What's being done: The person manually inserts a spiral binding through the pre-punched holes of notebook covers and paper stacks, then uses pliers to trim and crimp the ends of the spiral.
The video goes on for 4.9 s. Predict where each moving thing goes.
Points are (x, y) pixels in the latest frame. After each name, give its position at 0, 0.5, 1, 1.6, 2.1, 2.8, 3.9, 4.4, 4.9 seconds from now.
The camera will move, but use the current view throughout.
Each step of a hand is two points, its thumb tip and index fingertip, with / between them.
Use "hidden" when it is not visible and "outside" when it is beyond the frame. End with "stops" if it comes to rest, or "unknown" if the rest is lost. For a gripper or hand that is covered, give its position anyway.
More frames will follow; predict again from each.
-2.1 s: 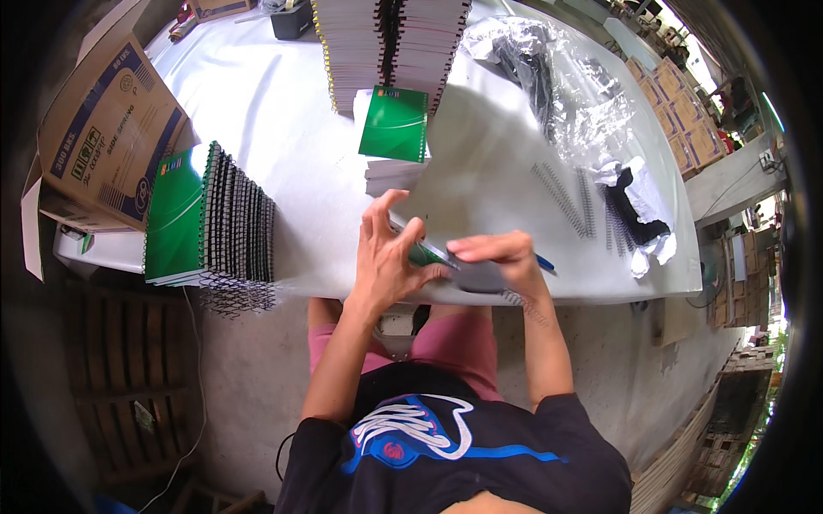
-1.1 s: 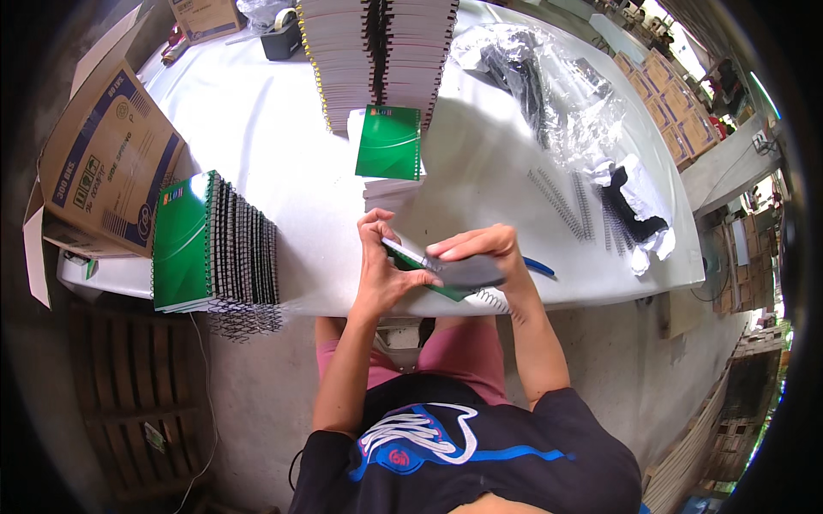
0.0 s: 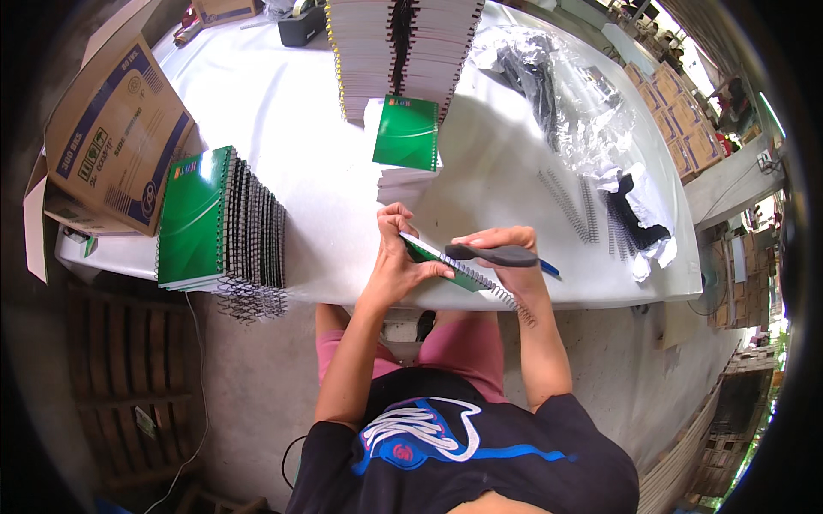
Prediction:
green-covered notebook: (444, 266) (449, 270) (447, 265) (451, 266) (441, 226) (444, 237) (439, 239) (189, 206) (186, 211)
black spiral coil: (482, 278) (483, 276) (467, 265) (462, 253) (449, 215) (447, 229) (429, 211) (151, 218) (156, 220)
black rubber pad: (492, 254) (447, 254) (435, 238) (495, 193) stops
blue-handled pliers: (548, 269) (548, 269) (548, 269) (521, 265) (544, 256) (462, 266) (550, 263) stops
left hand: (456, 276)/(404, 224) (456, 273)/(408, 221) (460, 279)/(409, 218) (426, 238)/(419, 235) (432, 234)/(404, 210) (424, 243)/(398, 213) (370, 247)/(354, 219) (161, 280)/(139, 254) (169, 341)/(131, 312)
right hand: (477, 254)/(469, 240) (455, 248)/(442, 239) (446, 240)/(433, 229) (509, 246)/(524, 210) (531, 256)/(542, 247) (458, 295)/(452, 264) (508, 263)/(510, 206) (206, 145)/(217, 127) (261, 130)/(260, 99)

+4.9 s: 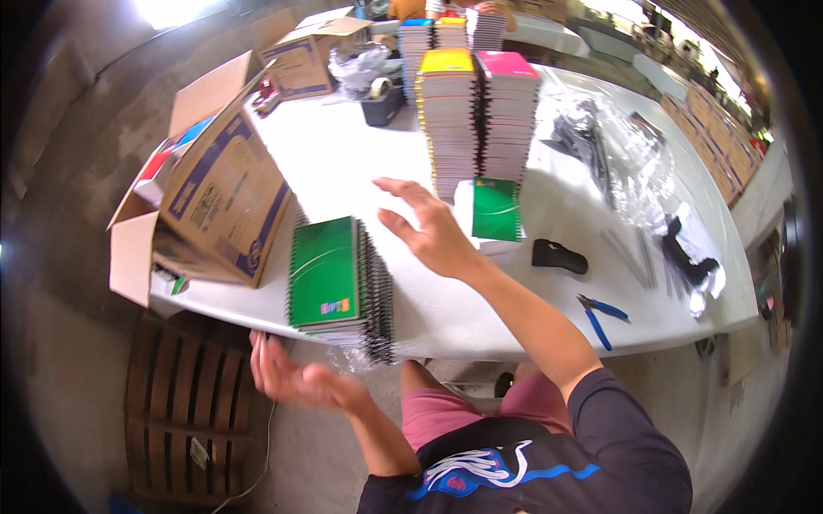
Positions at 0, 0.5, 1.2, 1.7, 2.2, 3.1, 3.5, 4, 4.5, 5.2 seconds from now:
green-covered notebook: (495, 209) (494, 204) (493, 195) (487, 196) (491, 195) (492, 198) (496, 204) (513, 271) (516, 323) (507, 317)
black spiral coil: (624, 258) (617, 252) (565, 234) (532, 228) (557, 231) (558, 235) (544, 248) (545, 260) (600, 293) (570, 307)
left hand: (306, 373)/(259, 347) (492, 251)/(494, 215) (483, 200)/(482, 170) (472, 218)/(495, 201) (497, 230)/(510, 203) (492, 226)/(512, 200) (498, 222)/(486, 172) (500, 293)/(468, 262) (531, 340)/(511, 310) (528, 321)/(502, 307)
right hand: (384, 211)/(379, 185) (616, 262)/(618, 252) (531, 235)/(526, 223) (518, 241)/(518, 222) (522, 215)/(512, 212) (516, 225)/(513, 219) (512, 182)/(507, 187) (535, 277)/(526, 254) (574, 314)/(575, 274) (559, 314)/(554, 302)

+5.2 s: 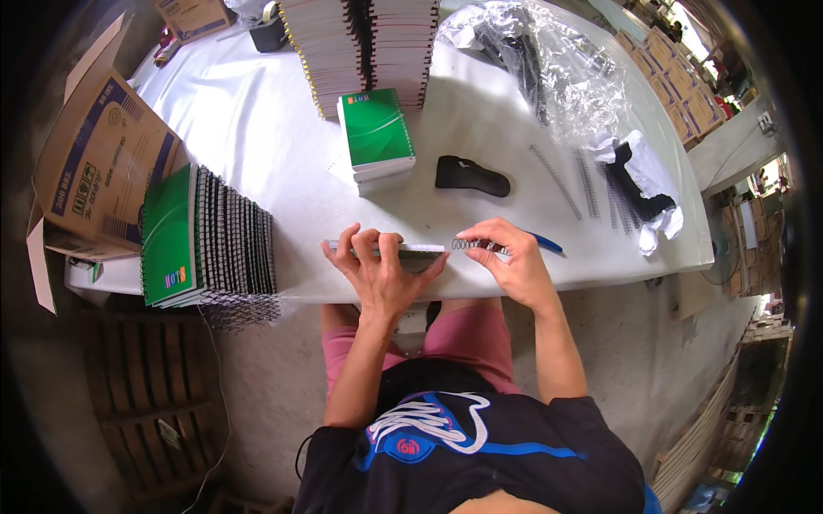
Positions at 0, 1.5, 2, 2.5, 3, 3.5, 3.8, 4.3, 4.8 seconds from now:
black rubber pad: (471, 176) (471, 176) (456, 257) (482, 257) (410, 252) (401, 227) (444, 205) stops
blue-handled pliers: (545, 244) (545, 244) (545, 244) (545, 244) (545, 244) (545, 244) (519, 236) (492, 263) (419, 309)
green-covered notebook: (401, 254) (407, 251) (408, 259) (411, 257) (413, 260) (421, 259) (419, 257) (416, 219) (402, 217)
black spiral coil: (478, 244) (483, 258) (483, 273) (468, 269) (458, 269) (441, 259) (435, 239) (427, 215) (420, 207)
left hand: (435, 255)/(398, 241) (435, 258)/(399, 236) (438, 269)/(401, 250) (442, 272)/(404, 248) (442, 275)/(375, 222) (444, 273)/(378, 221) (396, 237)/(388, 236) (412, 247)/(396, 225) (404, 259)/(395, 236)
right hand: (471, 249)/(463, 234) (477, 232)/(454, 214) (473, 262)/(457, 249) (482, 259)/(477, 248) (447, 245)/(427, 238) (445, 227)/(421, 214) (523, 253)/(536, 220) (494, 273)/(494, 241) (439, 308)/(418, 284)

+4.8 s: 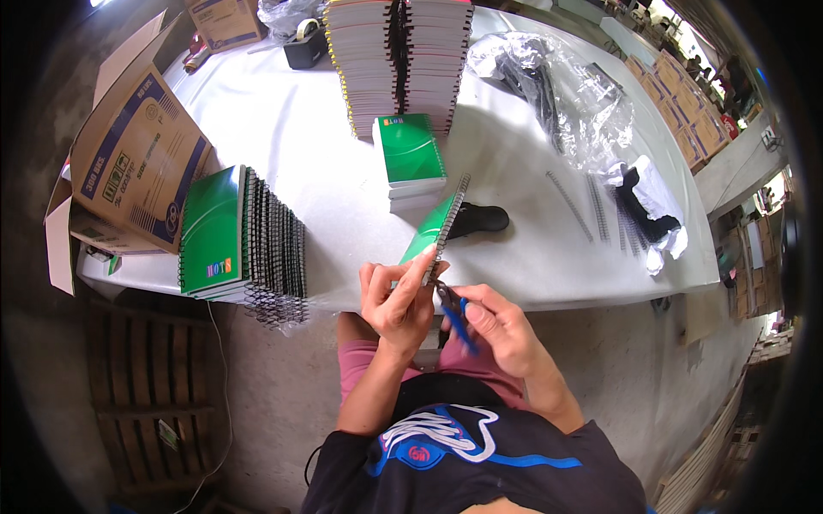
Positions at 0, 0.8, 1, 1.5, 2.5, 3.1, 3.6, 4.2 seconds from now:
blue-handled pliers: (453, 310) (550, 255) stops
green-covered notebook: (433, 231) (358, 271) (243, 142) (215, 256) (211, 225) stops
black spiral coil: (449, 224) (326, 255) (209, 158) (187, 257) (181, 233) stops
stack of unbound notebooks: (410, 159) (410, 159) (410, 159) (410, 159) (403, 162) (405, 165) (426, 178) (424, 160)
green-covered notebook: (410, 148) (410, 148) (410, 148) (410, 148) (404, 149) (407, 155) (440, 164) (422, 168)
left hand: (434, 270)/(430, 247) (320, 337)/(235, 327) (171, 314)/(142, 296) (208, 295)/(184, 256) (355, 171)/(333, 169) (373, 165)/(359, 176) (390, 162)/(390, 186) (411, 188)/(408, 170)
right hand: (466, 314)/(446, 293) (418, 241)/(437, 141) (266, 80)/(255, 58) (188, 264)/(139, 232) (432, 125)/(404, 151) (422, 150)/(409, 157) (458, 168)/(437, 169) (457, 170)/(450, 116)

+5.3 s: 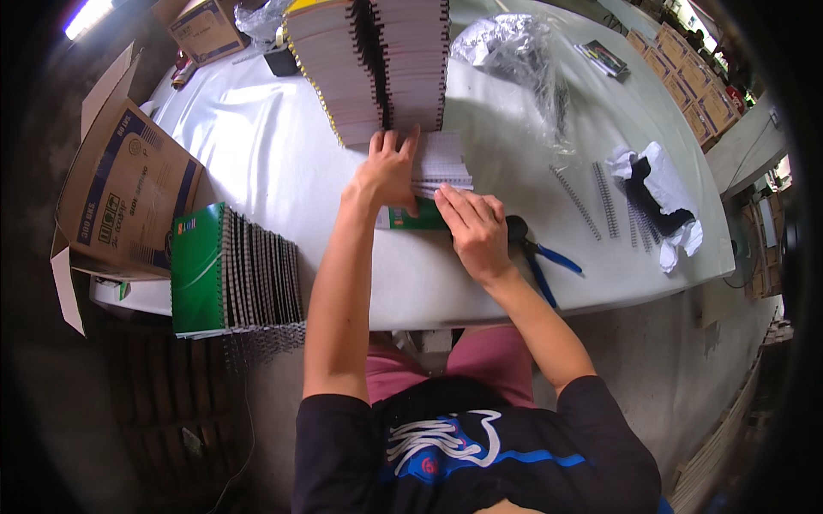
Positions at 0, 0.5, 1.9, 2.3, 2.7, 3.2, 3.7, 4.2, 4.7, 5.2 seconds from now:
black rubber pad: (512, 231) (512, 231) (512, 231) (512, 231) (512, 231) (534, 194) (542, 199) stops
blue-handled pliers: (541, 263) (541, 263) (541, 263) (544, 251) (567, 258) stops
stack of unbound notebooks: (427, 180) (425, 169) (408, 141) stops
black spiral coil: (576, 202) (576, 202) (545, 191) (426, 177) (426, 177) (426, 177) (428, 165) (435, 181) (462, 205) (456, 206)
green-covered notebook: (418, 215) (424, 196) (420, 177) (417, 180) (415, 184) stops
left hand: (408, 213)/(412, 128) (402, 200)/(410, 124) (407, 203)/(427, 163) (405, 210)/(428, 167) (403, 215)/(425, 177) (409, 217)/(425, 177) (437, 232)/(430, 181) (431, 222)/(430, 179) stops
right hand: (450, 216)/(439, 193) (445, 201)/(460, 130) (554, 224)/(548, 192) (532, 259)/(542, 236) (502, 258)/(509, 203) (531, 215)/(543, 183) (449, 172)/(442, 150) (451, 186)/(436, 154) (463, 199)/(436, 157) (462, 210)/(442, 158)

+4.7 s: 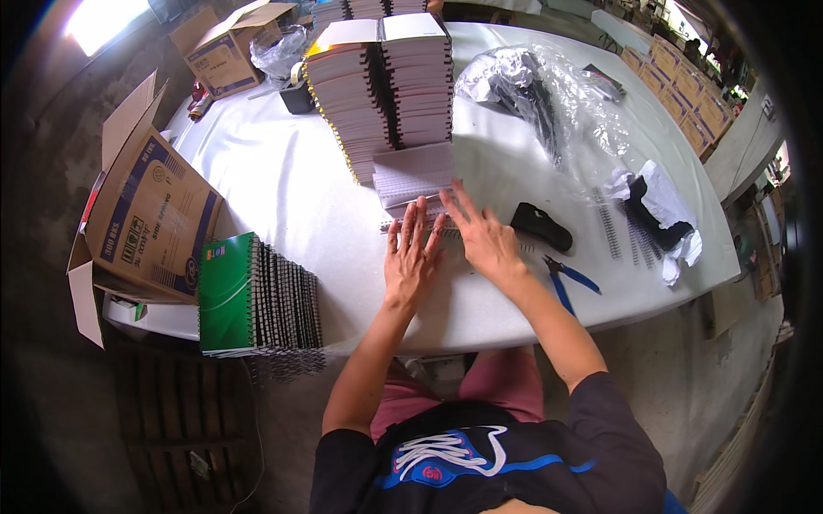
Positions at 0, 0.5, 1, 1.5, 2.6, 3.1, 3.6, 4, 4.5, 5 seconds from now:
black spiral coil: (469, 236) (464, 238) (479, 234) (352, 224) (493, 287) (525, 279) (505, 227) (490, 194) (502, 188) (444, 273)
green-covered notebook: (424, 225) (423, 222) (433, 235) (443, 233) (429, 333) (470, 310) (471, 295) (446, 277) (430, 271) (414, 274)
white punched paper sheet: hidden hidden (392, 182) (342, 243) (446, 279) (458, 254) (470, 235) (463, 234) hidden hidden
green punched cover sheet: hidden hidden hidden hidden hidden (492, 254) (435, 223) (455, 223) (438, 235) (438, 235)
left hand: (440, 253)/(441, 212) (441, 253)/(442, 207) (443, 248)/(446, 202) (443, 229)/(430, 199) (428, 325)/(438, 318) (453, 312)/(460, 284) (459, 298)/(459, 270) (431, 273)/(434, 255) (416, 270)/(432, 242) (413, 279)/(368, 245)
right hand: (471, 231)/(444, 192) (470, 242)/(450, 193) (486, 239)/(471, 186) (350, 243)/(320, 205) (493, 320)/(444, 269) (484, 291)/(511, 234) (478, 287)/(476, 254) (467, 213)/(464, 185) (473, 208)/(488, 176) (444, 276)/(426, 248)

